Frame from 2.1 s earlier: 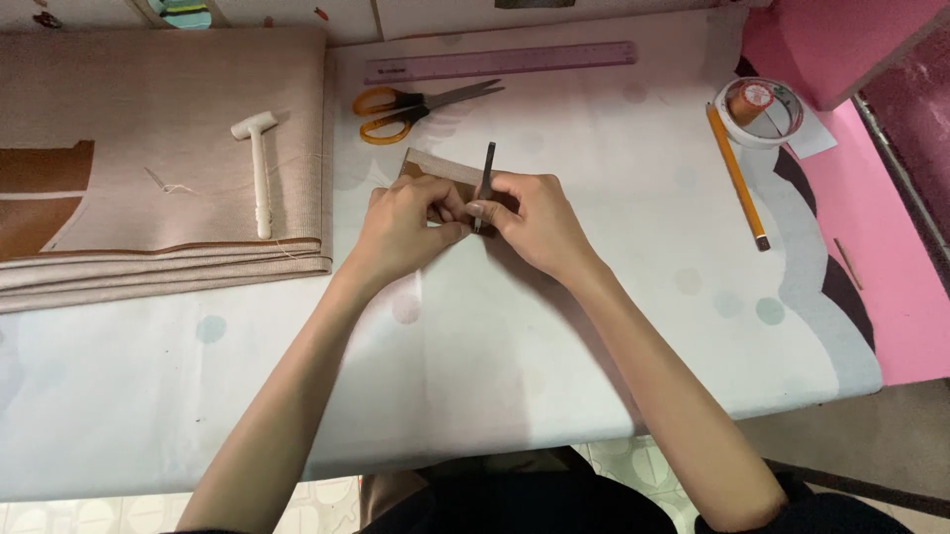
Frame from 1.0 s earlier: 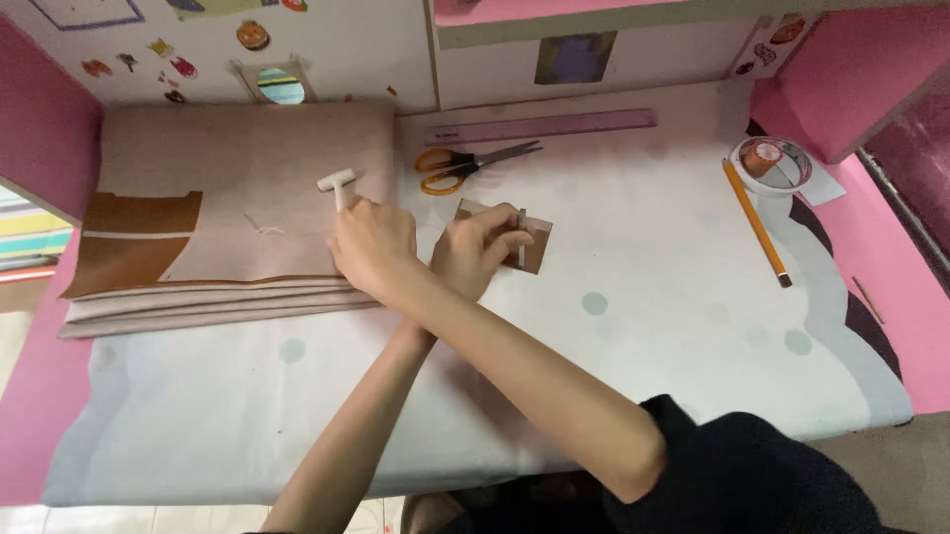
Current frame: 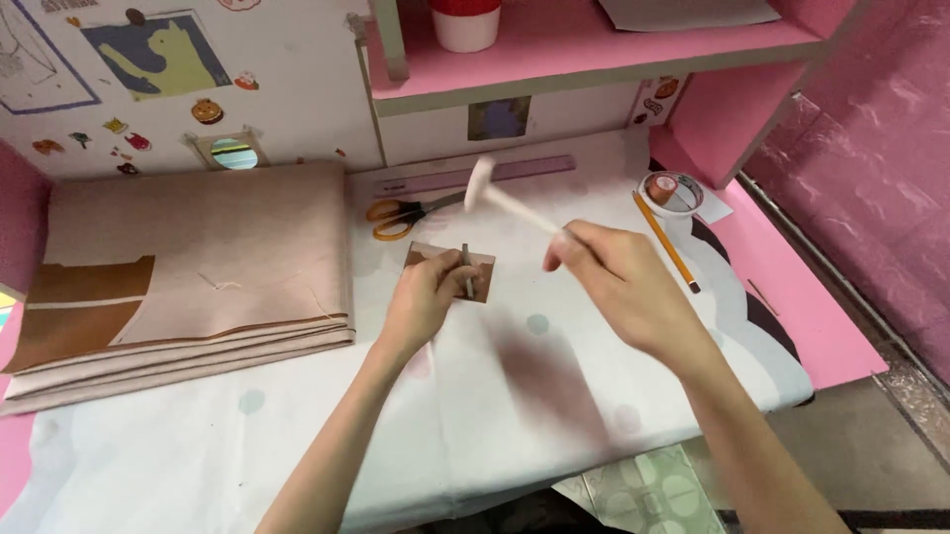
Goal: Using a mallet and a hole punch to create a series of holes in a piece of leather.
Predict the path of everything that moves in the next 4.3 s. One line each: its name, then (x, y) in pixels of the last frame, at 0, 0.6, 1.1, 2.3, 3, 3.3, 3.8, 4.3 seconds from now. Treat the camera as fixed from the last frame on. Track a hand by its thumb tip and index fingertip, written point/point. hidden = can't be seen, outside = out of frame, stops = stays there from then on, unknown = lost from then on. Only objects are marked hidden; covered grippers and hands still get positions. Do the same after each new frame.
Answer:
white mallet: (517, 208) (509, 266) (553, 195) (534, 234) (508, 276) (676, 179) (563, 201) (511, 274)
left hand: (472, 271)/(464, 267) (478, 275)/(474, 284) (469, 279)/(472, 285) (474, 282)/(480, 272) (467, 281)/(473, 300) (469, 282)/(467, 307) (471, 290)/(476, 288) (474, 285)/(474, 288)
right hand: (561, 236)/(547, 275) (530, 297)/(551, 310) (595, 275)/(596, 290) (571, 282)/(560, 300) (537, 310)/(542, 331) (681, 265)/(638, 298) (598, 279)/(581, 287) (537, 303)/(551, 323)

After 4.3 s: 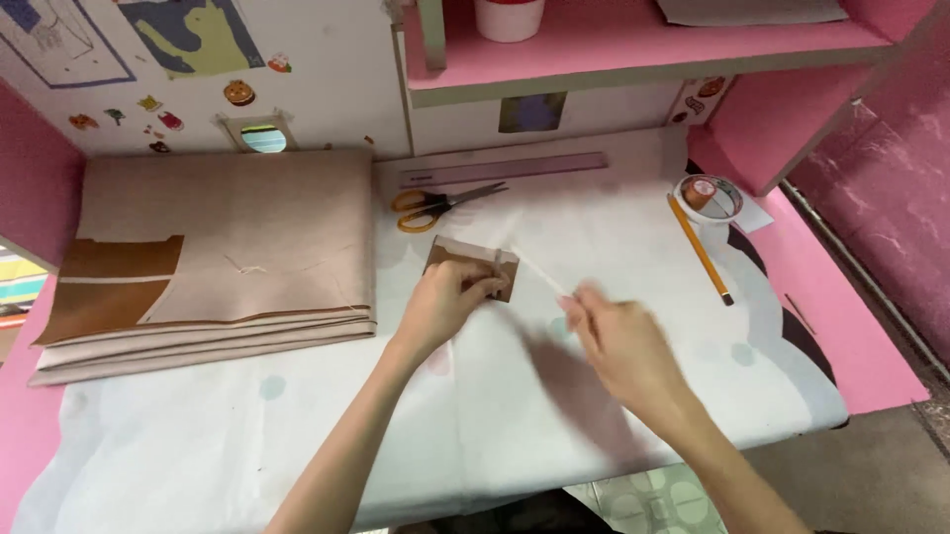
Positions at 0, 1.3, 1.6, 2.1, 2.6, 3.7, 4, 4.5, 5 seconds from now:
white mallet: (540, 273) (545, 277) (695, 183) (532, 287) (628, 219) (535, 291) (730, 182) (616, 294) (620, 278)
metal hole punch: (497, 271) (497, 270) (497, 270) (498, 271) (498, 272) (501, 282) (498, 278) (464, 262) (454, 261)
left hand: (502, 282)/(500, 285) (498, 291)/(501, 280) (498, 293)/(503, 284) (487, 291)/(499, 283) (492, 289)/(499, 303) (499, 299)/(505, 285) (496, 301)/(499, 289) (473, 253)/(471, 276) (445, 243)/(458, 265)
right hand: (565, 305)/(578, 326) (579, 305)/(596, 323) (714, 274)/(674, 281) (562, 312)/(582, 320) (653, 291)/(647, 289) (561, 328)/(583, 353) (717, 246)/(704, 302) (645, 314)/(653, 349) (645, 308)/(644, 343)

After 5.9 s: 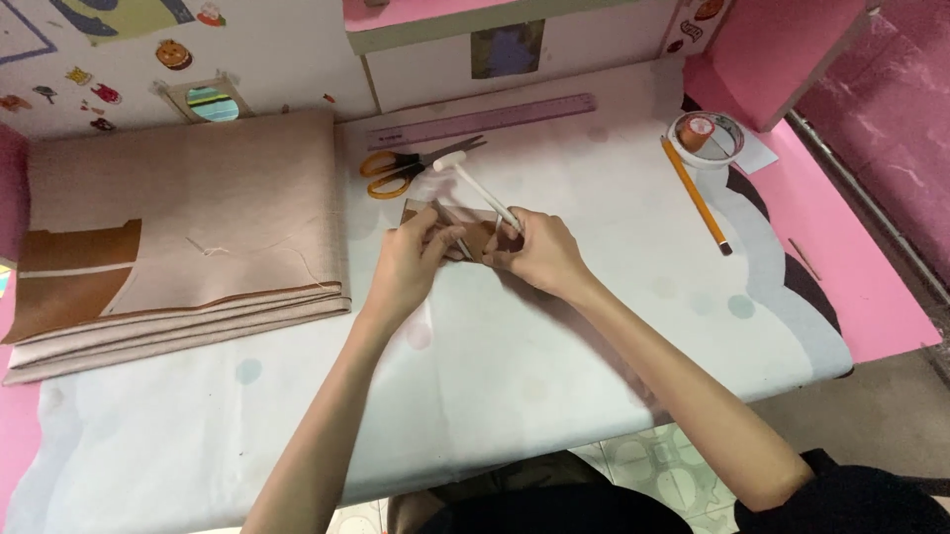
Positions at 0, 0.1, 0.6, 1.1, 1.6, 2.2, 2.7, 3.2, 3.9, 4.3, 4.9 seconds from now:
white mallet: (479, 190) (477, 188) (476, 188) (478, 190) (476, 189) (477, 187) (537, 202) (511, 226) (727, 83) outside (565, 158)
metal hole punch: (453, 234) (450, 232) (439, 221) (448, 228) (445, 227) (458, 228) (472, 227) (467, 237) (476, 229) (472, 231) (485, 236)
small brown leather piece: (466, 234) (466, 234) (464, 232) (465, 231) (465, 231) (465, 229) (449, 226) stops
left hand: (464, 229)/(456, 243) (457, 226)/(451, 239) (445, 216)/(450, 221) (452, 225)/(452, 234) (452, 222)/(450, 231) (468, 230)/(458, 243) (482, 231)/(464, 247) (471, 237)/(462, 244) (479, 242)/(475, 249) (468, 242)/(478, 265) (477, 244)/(486, 253)
right hand: (485, 261)/(513, 244) (483, 262)/(512, 243) (479, 260)/(509, 243) (480, 260)/(509, 244) (482, 259)/(509, 244) (486, 258)/(509, 244) (554, 218)/(552, 251) (547, 265)/(562, 285) (666, 240)/(644, 256) (820, 145)/(755, 170) (598, 227)/(603, 253)

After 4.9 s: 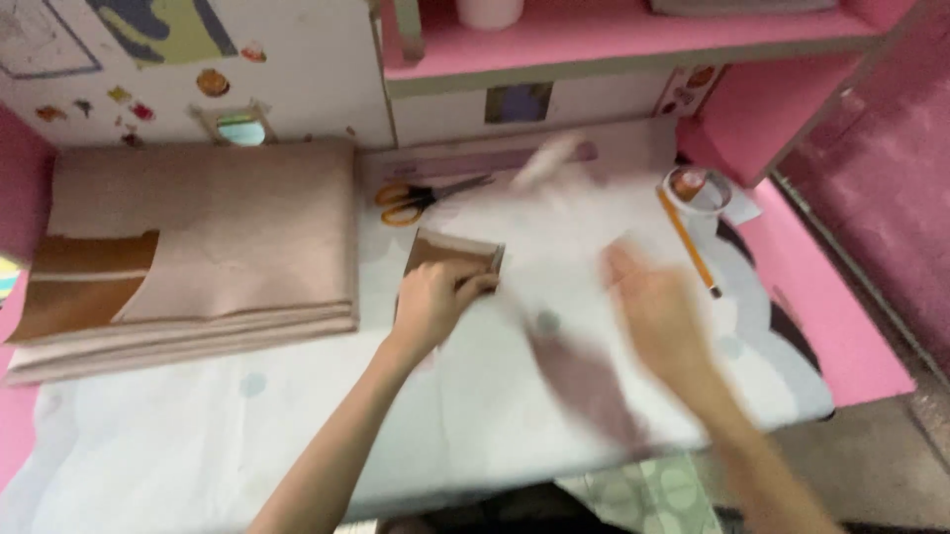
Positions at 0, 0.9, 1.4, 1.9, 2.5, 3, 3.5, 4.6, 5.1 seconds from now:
white mallet: (576, 200) (583, 225) (672, 130) (711, 161) (497, 211) (517, 197) (522, 190) (491, 221) (498, 218)
metal hole punch: (494, 267) (486, 261) (487, 247) (481, 267) (475, 257) (442, 233) (433, 236) (463, 249) (480, 258)
small brown leather piece: (456, 258) (458, 262) (458, 247) (453, 268) (458, 258) (478, 254) (473, 256) (466, 268) (463, 268)
left hand: (487, 274)/(494, 283) (482, 277)/(480, 285) (481, 276)/(473, 296) (486, 278)/(476, 297) (486, 262)/(477, 268) (451, 229)/(457, 235) (433, 229)/(445, 238) (474, 258)/(459, 272) (486, 265)/(467, 279)
right hand: (604, 264)/(607, 289) (602, 278)/(602, 293) (673, 239)/(659, 263) (708, 228)/(679, 289) (501, 276)/(521, 276) (506, 261)/(528, 257) (510, 255)/(534, 255) (501, 287)/(518, 277) (499, 293)/(522, 277)

